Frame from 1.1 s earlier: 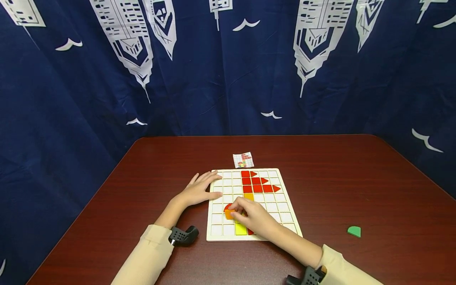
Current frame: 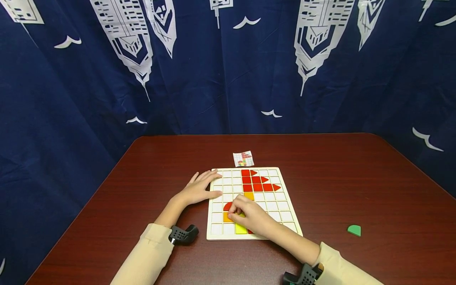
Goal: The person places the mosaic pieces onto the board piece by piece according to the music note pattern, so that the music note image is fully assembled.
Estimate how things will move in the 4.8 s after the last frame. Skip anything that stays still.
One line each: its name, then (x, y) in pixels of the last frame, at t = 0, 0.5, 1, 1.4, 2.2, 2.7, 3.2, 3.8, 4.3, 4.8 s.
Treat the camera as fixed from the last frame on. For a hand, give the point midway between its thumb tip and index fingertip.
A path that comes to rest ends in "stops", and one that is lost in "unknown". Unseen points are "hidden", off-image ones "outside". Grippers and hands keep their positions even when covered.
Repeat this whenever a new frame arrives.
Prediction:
green quarter-circle mosaic piece: (355, 230) (355, 230) (355, 230) (355, 230) (355, 230) (355, 230) (356, 230) (357, 225) (356, 223) (352, 218)
right hand: (234, 217) (237, 216) (261, 214) (287, 214) (330, 209) (347, 215) (351, 220) (356, 224) (361, 225) (354, 219)

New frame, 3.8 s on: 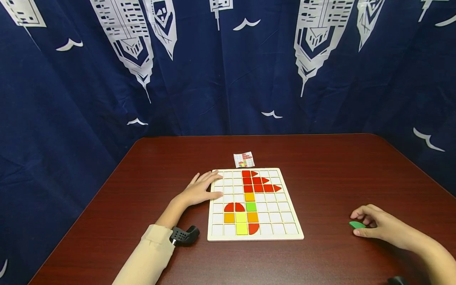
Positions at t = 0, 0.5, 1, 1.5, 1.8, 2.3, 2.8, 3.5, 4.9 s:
green quarter-circle mosaic piece: (358, 226) (356, 223) (353, 219) (328, 211) (318, 207) (286, 200) (253, 210) (231, 224) (230, 229)
right hand: (357, 224) (362, 225) (355, 219) (331, 212) (321, 209) (291, 204) (258, 214) (235, 226) (232, 234)

